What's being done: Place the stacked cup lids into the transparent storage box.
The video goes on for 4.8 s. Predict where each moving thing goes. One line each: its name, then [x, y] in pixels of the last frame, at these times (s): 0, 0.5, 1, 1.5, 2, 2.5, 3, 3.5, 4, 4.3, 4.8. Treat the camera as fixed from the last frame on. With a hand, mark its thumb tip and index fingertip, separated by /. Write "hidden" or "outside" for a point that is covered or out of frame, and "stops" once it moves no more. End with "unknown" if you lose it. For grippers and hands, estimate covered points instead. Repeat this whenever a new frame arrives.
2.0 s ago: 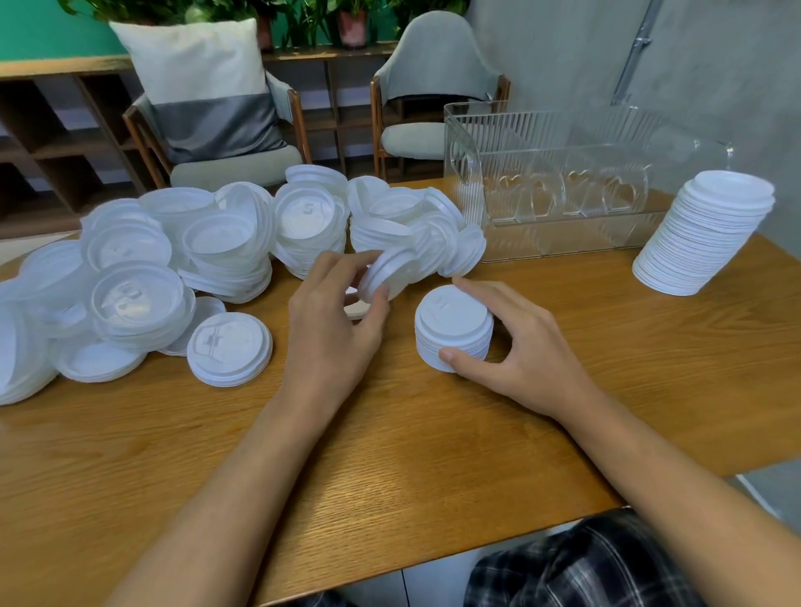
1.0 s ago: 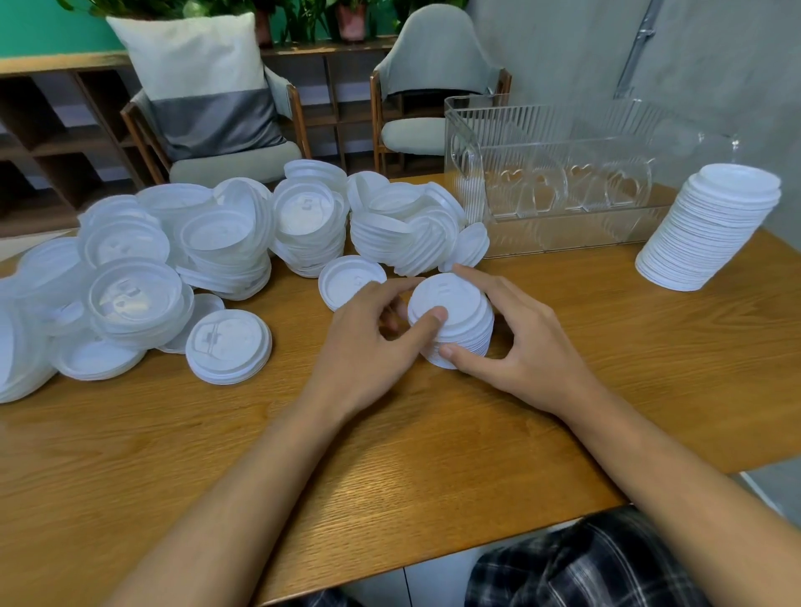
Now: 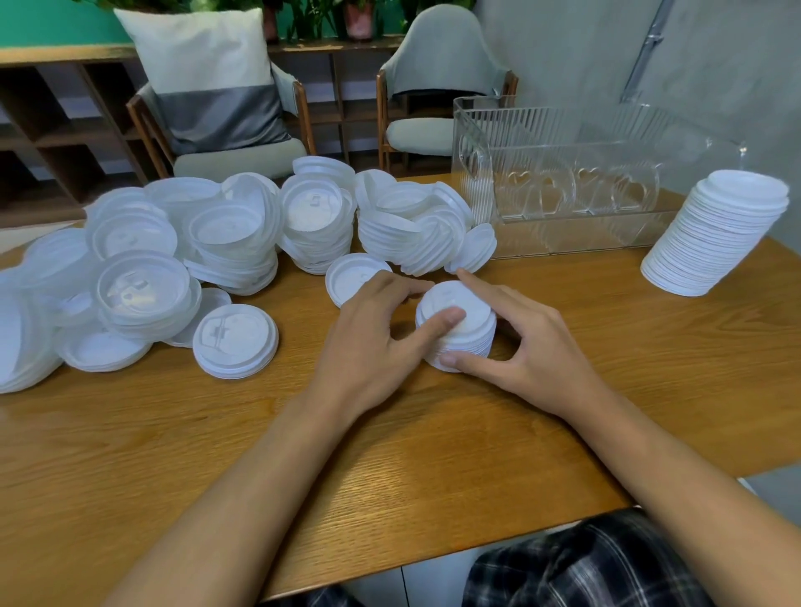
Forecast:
white plastic cup lid: hidden [359, 279] [388, 268] [430, 290] [448, 307] [454, 306] stops
white plastic cup lid: hidden hidden hidden hidden [356, 283] [356, 283] [356, 283] [361, 279] [362, 288] [374, 292] [388, 267]
left hand: [459, 312]/[438, 291] [370, 307]/[382, 276] [389, 278]/[381, 242] [401, 276]/[405, 255] [444, 335]/[449, 270] [483, 327]/[445, 284] [486, 333]/[442, 296] [375, 313]/[385, 288] [373, 317]/[385, 292] [381, 323]/[385, 301] [367, 253]/[361, 243]
right hand: [448, 358]/[460, 272] [448, 360]/[462, 270] [448, 352]/[463, 275] [451, 349]/[469, 257] [449, 351]/[460, 274] [443, 357]/[459, 268] [447, 359]/[460, 273] stops

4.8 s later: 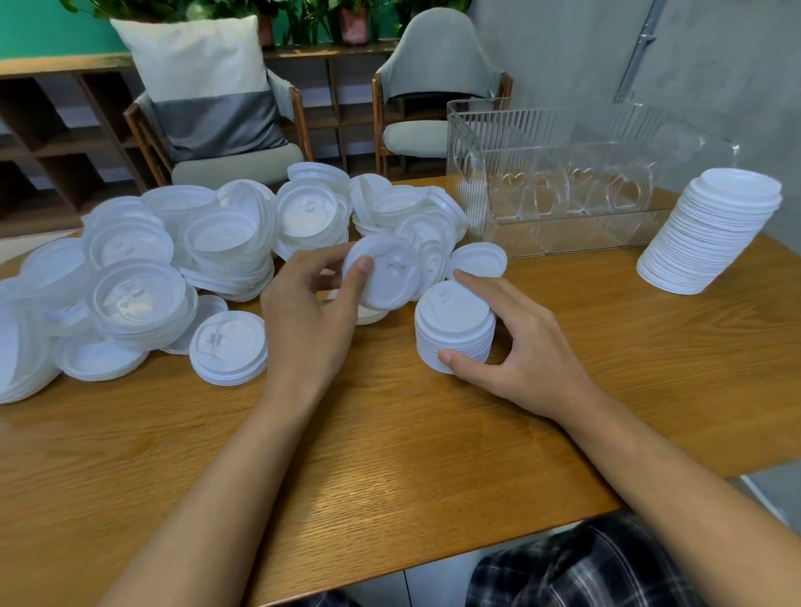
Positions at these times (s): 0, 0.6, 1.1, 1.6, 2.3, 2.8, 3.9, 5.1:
white plastic cup lid: [382, 272] [438, 301] [448, 309] [450, 312] [454, 309] [454, 309] hidden hidden
white plastic cup lid: hidden [352, 298] [352, 298] [352, 298] [365, 299] [392, 274] [444, 308] [455, 308]
left hand: [360, 257]/[354, 248] [419, 295]/[420, 282] [448, 330]/[437, 276] [473, 335]/[436, 290] [377, 322]/[378, 318] [360, 264]/[365, 258] [430, 339]/[439, 268] [475, 335]/[450, 275]

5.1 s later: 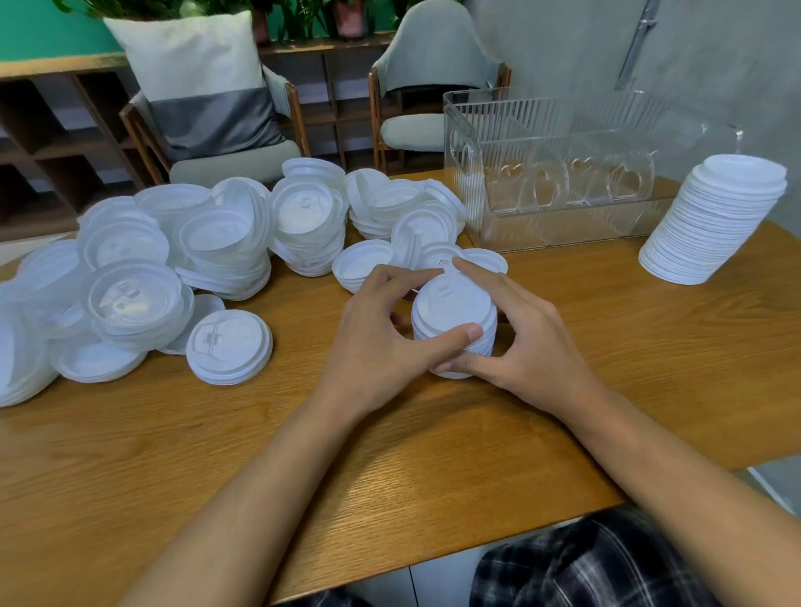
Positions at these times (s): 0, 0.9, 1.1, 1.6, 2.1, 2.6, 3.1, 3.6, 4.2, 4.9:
white plastic cup lid: [364, 260] [365, 262] [365, 265] [364, 267] [410, 262] [439, 300] [452, 300] stops
left hand: [473, 329]/[447, 269] [363, 301]/[373, 272] [364, 305]/[378, 276] [371, 300]/[373, 277] [382, 271]/[391, 247] [410, 277]/[421, 285] [431, 325]/[437, 256] [445, 328]/[437, 254] [457, 325]/[429, 249] [400, 272]/[393, 248]
right hand: [438, 363]/[454, 265] [441, 345]/[462, 263] [440, 343]/[460, 264] [439, 344]/[459, 264] [444, 338]/[467, 249] [439, 349]/[456, 275] [442, 348]/[453, 274] [442, 346]/[451, 274] [439, 350]/[456, 264] [439, 356]/[456, 265]

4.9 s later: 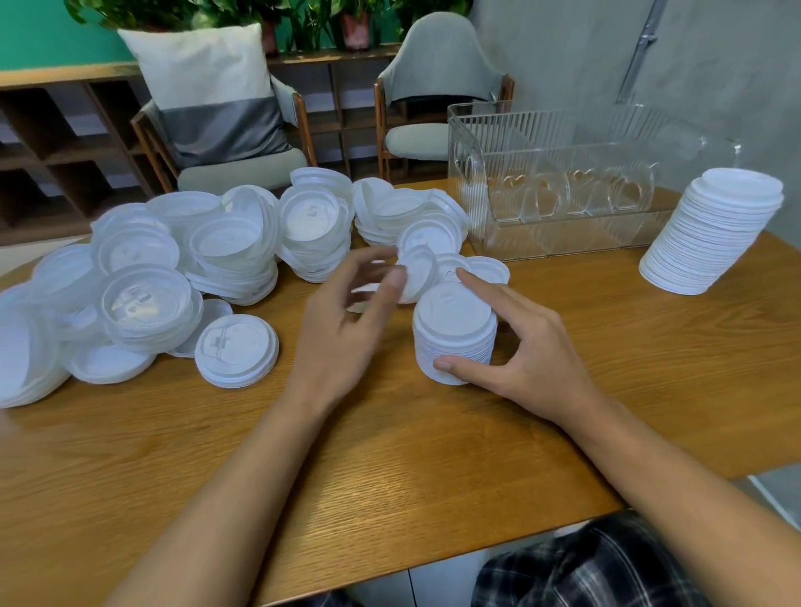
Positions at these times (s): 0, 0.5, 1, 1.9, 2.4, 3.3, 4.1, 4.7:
white plastic cup lid: [364, 283] [361, 278] [380, 265] [454, 303] [456, 305] [463, 303] [463, 303] hidden
white plastic cup lid: [417, 272] [417, 272] [417, 272] [417, 272] [417, 272] [409, 276] [390, 275] [447, 288]
left hand: [405, 280]/[398, 256] [364, 309]/[375, 286] [369, 273]/[363, 237] [464, 320]/[445, 281] [471, 329]/[445, 272] [405, 316]/[415, 282] [388, 286]/[391, 269] [414, 288]/[428, 270]
right hand: [443, 362]/[459, 273] [442, 359]/[457, 276] [445, 356]/[459, 274] [445, 353]/[458, 270] [447, 354]/[462, 272] [445, 351]/[470, 276] [447, 343]/[469, 277] [448, 345]/[473, 257]

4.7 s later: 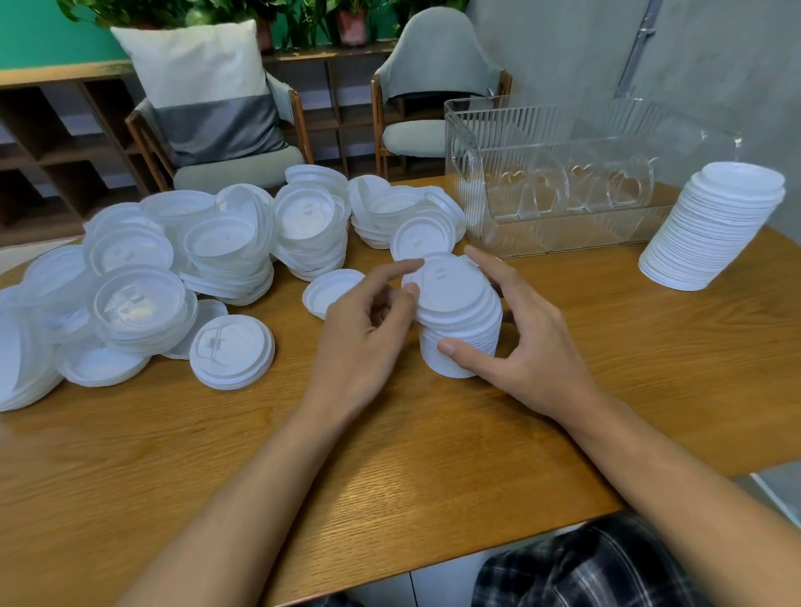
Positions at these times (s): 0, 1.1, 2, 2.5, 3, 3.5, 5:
white plastic cup lid: [444, 287] [454, 298] stops
white plastic cup lid: [333, 290] [333, 290] [351, 285] [360, 291] [363, 290] [368, 296] [378, 298]
left hand: [411, 286]/[425, 268] [464, 323]/[446, 271] [361, 313]/[369, 285] [366, 318]/[373, 292] [379, 309]/[385, 313] [372, 310]/[383, 302] [355, 299]/[382, 295]
right hand: [446, 344]/[470, 254] [445, 346]/[465, 266] stops

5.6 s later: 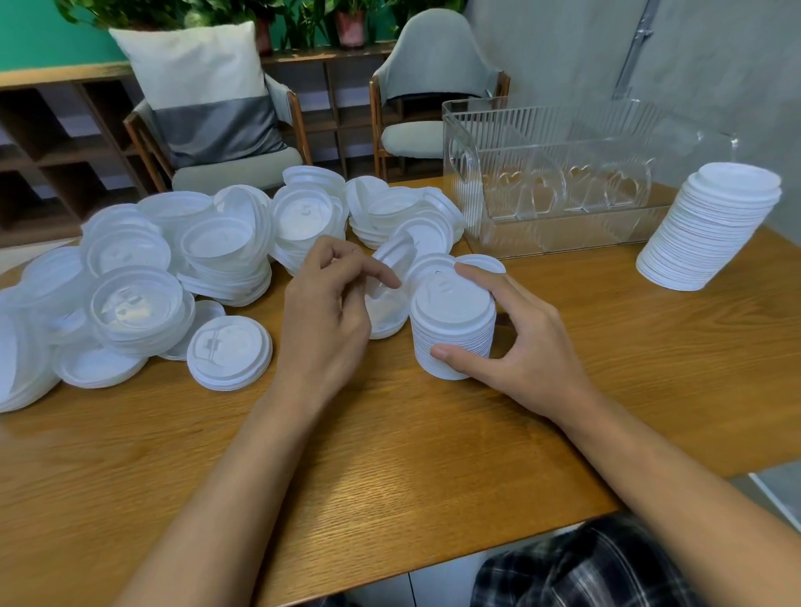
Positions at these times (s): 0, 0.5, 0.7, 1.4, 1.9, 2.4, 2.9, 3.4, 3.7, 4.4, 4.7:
short stack of white cup lids: [452, 328] [452, 328] [452, 328] [448, 332] [448, 333] [460, 325] [459, 324] [450, 335] [447, 330] [449, 330] [493, 324]
white plastic cup lid: [390, 260] [402, 256] [424, 275] [443, 295] [446, 304] [459, 293] [459, 293] hidden hidden hidden hidden
white plastic cup lid: [383, 314] [383, 314] [383, 314] [383, 314] [383, 314] [375, 311] [377, 272] [438, 299] [442, 299] [446, 299] [496, 291]
left hand: [353, 286]/[391, 284] [386, 269]/[367, 240] [394, 271]/[392, 238] [464, 318]/[426, 248] [467, 338]/[438, 276] [406, 330]/[385, 291] [383, 286]/[364, 245] [423, 287]/[430, 260] [458, 314]/[431, 261] [458, 326]/[439, 271] [414, 297]/[418, 283]
right hand: [438, 352]/[457, 271] [438, 352]/[457, 269] [438, 352]/[464, 252] [437, 357]/[454, 265] [439, 357]/[451, 273] [444, 349]/[462, 269] [445, 343]/[462, 268] [440, 350]/[459, 256] [438, 350]/[454, 268] [432, 367]/[445, 277] [474, 360]/[492, 269]

